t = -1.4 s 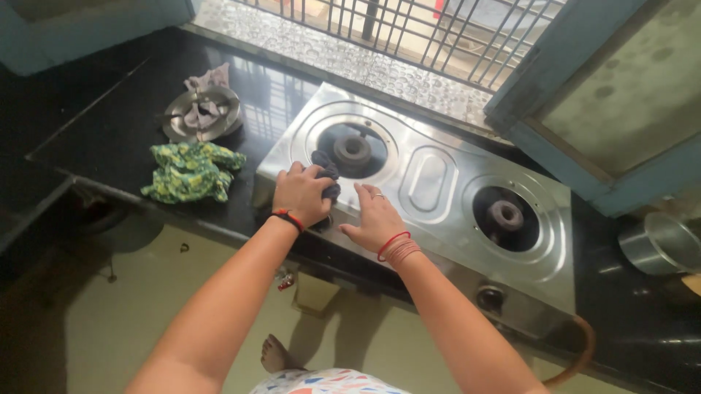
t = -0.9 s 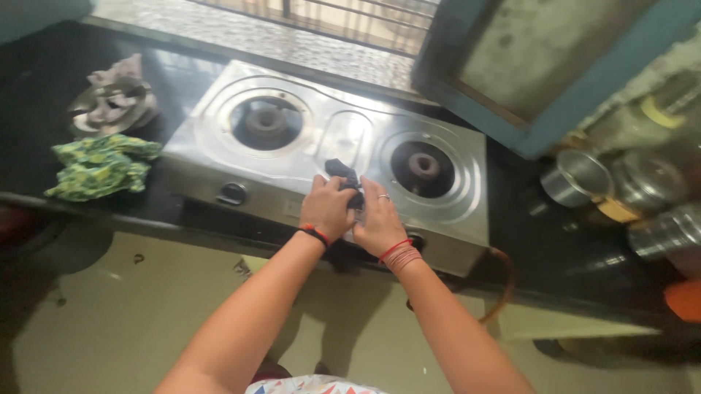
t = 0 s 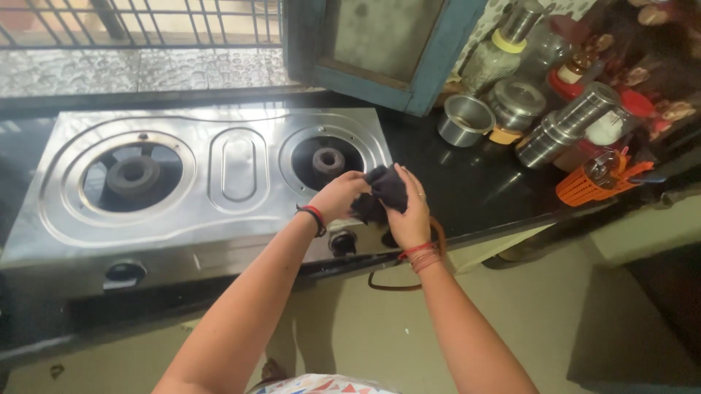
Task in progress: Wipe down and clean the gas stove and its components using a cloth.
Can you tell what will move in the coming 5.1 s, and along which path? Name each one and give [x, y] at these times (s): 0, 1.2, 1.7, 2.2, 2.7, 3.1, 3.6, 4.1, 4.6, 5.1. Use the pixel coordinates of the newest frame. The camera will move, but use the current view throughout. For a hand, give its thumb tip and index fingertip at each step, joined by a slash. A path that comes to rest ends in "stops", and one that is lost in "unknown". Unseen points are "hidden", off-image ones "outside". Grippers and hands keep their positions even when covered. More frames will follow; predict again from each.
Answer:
dark cleaning cloth: [381, 193] [334, 128] [395, 127] [385, 117] [395, 156] [374, 115] [369, 111] [364, 108] [378, 148] [399, 202]
left hand: [365, 187]/[366, 181] [314, 127]/[313, 118] [326, 129]/[330, 127] [381, 127]/[380, 106] [392, 134]/[381, 107] [376, 125]/[377, 104] [376, 131]/[376, 113] [369, 124]/[369, 106] stops
right hand: [380, 201]/[397, 168] [343, 133]/[337, 103] [402, 100]/[396, 98] [388, 124]/[381, 124] [391, 155]/[378, 159] [371, 112]/[360, 123] [382, 165]/[372, 174] [362, 102]/[362, 118] [374, 149]/[365, 155] [399, 190]/[396, 202]

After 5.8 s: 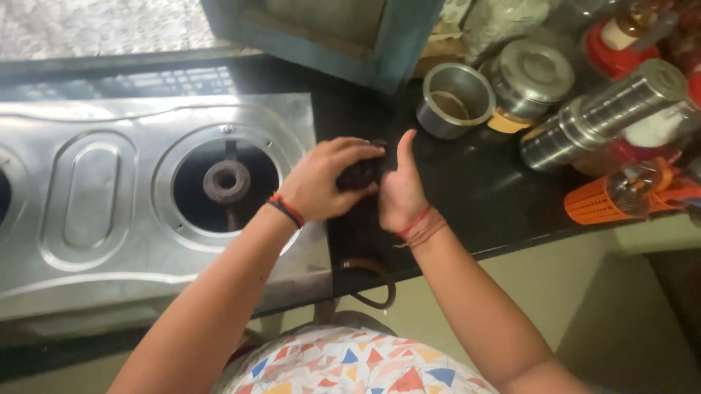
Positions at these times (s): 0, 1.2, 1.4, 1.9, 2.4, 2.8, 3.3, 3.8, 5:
dark cleaning cloth: [365, 172] [316, 255] [311, 252] [316, 310] [307, 274] [301, 268] [287, 290] [248, 309] [168, 349]
left hand: [375, 196]/[382, 148] [339, 281]/[350, 265] [338, 278]/[345, 262] [323, 330]/[320, 315] [319, 278]/[289, 269] [313, 296]/[298, 278] [271, 331]/[277, 296] [261, 318]/[266, 306] [156, 362]/[137, 352]
right hand: [410, 133]/[352, 142] [352, 252]/[349, 248] [351, 249]/[344, 244] [343, 256]/[343, 234] [361, 283]/[345, 267] [343, 264]/[344, 263] [333, 271]/[338, 268] [308, 320]/[290, 308] [237, 333]/[212, 318]

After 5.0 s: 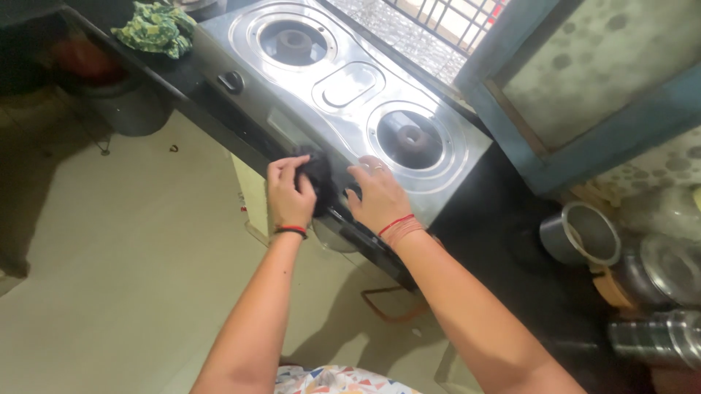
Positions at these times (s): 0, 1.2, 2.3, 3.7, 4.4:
dark cleaning cloth: [313, 173] [274, 107] [229, 102] [276, 135] [312, 145]
left hand: [301, 174]/[306, 157] [275, 119]/[272, 91] [230, 109]/[218, 93] [274, 151]/[276, 118] [307, 163]/[324, 145]
right hand: [352, 193]/[352, 173] [289, 129]/[271, 79] [292, 117]/[279, 100] [288, 115]/[270, 92] [328, 132]/[317, 120]

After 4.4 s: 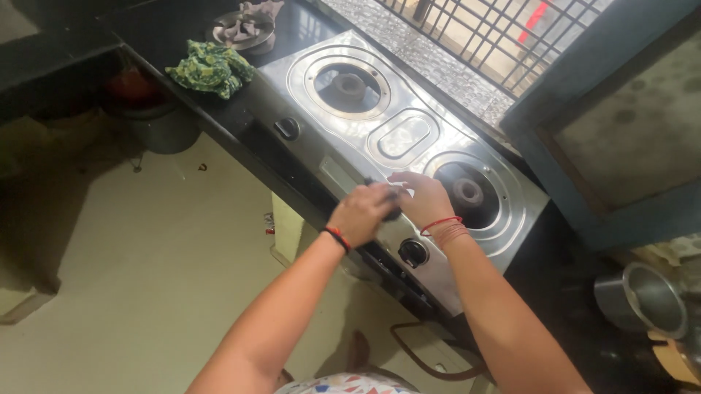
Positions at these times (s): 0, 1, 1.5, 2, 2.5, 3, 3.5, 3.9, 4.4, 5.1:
dark cleaning cloth: [386, 202] [312, 108] [398, 99] [516, 152] [542, 177] [537, 184] [495, 185] [512, 205] [494, 195] [464, 144]
left hand: [379, 219]/[399, 204] [306, 109]/[319, 98] [403, 84]/[402, 82] [513, 131]/[507, 142] [522, 194]/[541, 193] [570, 176]/[571, 179] [515, 192]/[502, 196] [554, 214]/[548, 223] [525, 200]/[514, 216] [486, 145]/[481, 155]
right hand: [402, 190]/[391, 178] [353, 119]/[346, 108] [394, 91]/[419, 81] [550, 151]/[546, 148] [561, 179]/[556, 180] [509, 192]/[577, 194] [507, 197]/[580, 192] [500, 182]/[590, 175] [509, 190]/[566, 139] [480, 161]/[525, 116]

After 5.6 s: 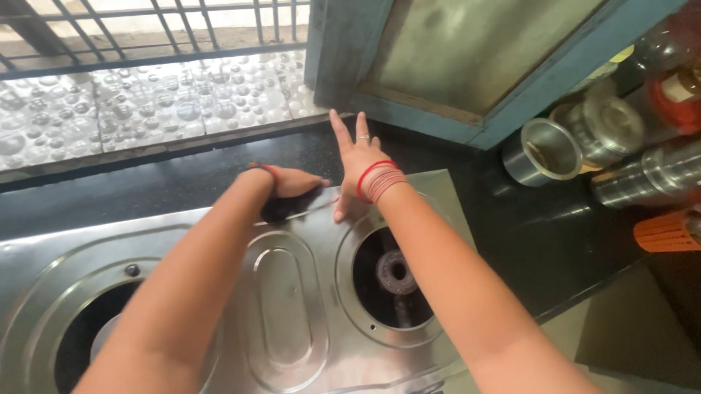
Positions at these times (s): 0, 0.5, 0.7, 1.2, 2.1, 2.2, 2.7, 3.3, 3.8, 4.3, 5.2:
dark cleaning cloth: [289, 204] [276, 210] [384, 160] [341, 179] [282, 194] [291, 194] [130, 229] [281, 194] [220, 213] [109, 223] [82, 216]
left hand: [327, 183]/[315, 190] [317, 174]/[307, 177] [397, 176]/[394, 164] [360, 167]/[347, 174] [329, 195]/[356, 181] [332, 191]/[351, 184] [173, 210]/[171, 216] [316, 171]/[322, 182] [236, 192]/[239, 199] [134, 193]/[132, 199] [92, 200]/[95, 211]
right hand: [339, 221]/[332, 107] [395, 173]/[397, 144] [420, 164]/[418, 151] [382, 165]/[374, 145] [252, 229]/[293, 118] [253, 227]/[304, 120] [253, 228]/[295, 121] [260, 227]/[308, 124] [264, 224]/[291, 119] [199, 230]/[199, 134] [148, 240]/[130, 121]

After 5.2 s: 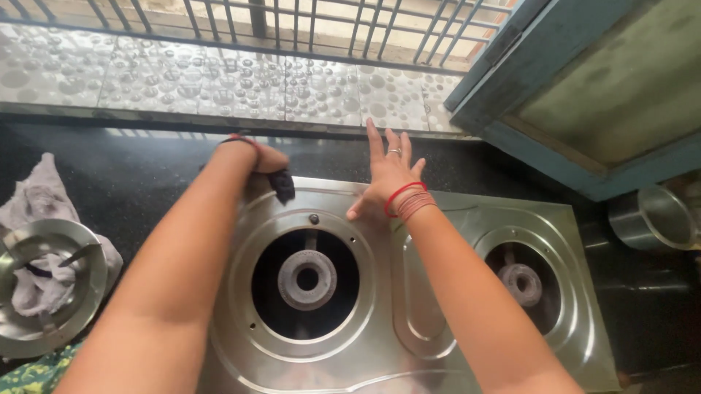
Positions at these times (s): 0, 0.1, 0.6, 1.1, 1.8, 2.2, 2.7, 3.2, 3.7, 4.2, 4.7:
dark cleaning cloth: [279, 185] [288, 186] [310, 193] [234, 172] [225, 232] [165, 276] [205, 268] [235, 167] [237, 196] [245, 199] [235, 249]
left hand: [294, 174]/[286, 183] [324, 182]/[316, 190] [329, 162]/[320, 168] [227, 122]/[233, 145] [224, 232]/[203, 232] [145, 240]/[171, 243] [176, 242]/[179, 216] [247, 150]/[240, 152] [237, 184]/[240, 178] [247, 206]/[246, 183] [228, 265]/[239, 251]
right hand: [352, 222]/[372, 120] [350, 223]/[371, 121] [364, 216]/[379, 145] [253, 213]/[253, 147] [251, 240]/[235, 153] [239, 236]/[234, 160] [247, 222]/[235, 170] [246, 233]/[258, 141] [245, 232]/[248, 143] [286, 233]/[273, 169] [271, 262]/[257, 204]

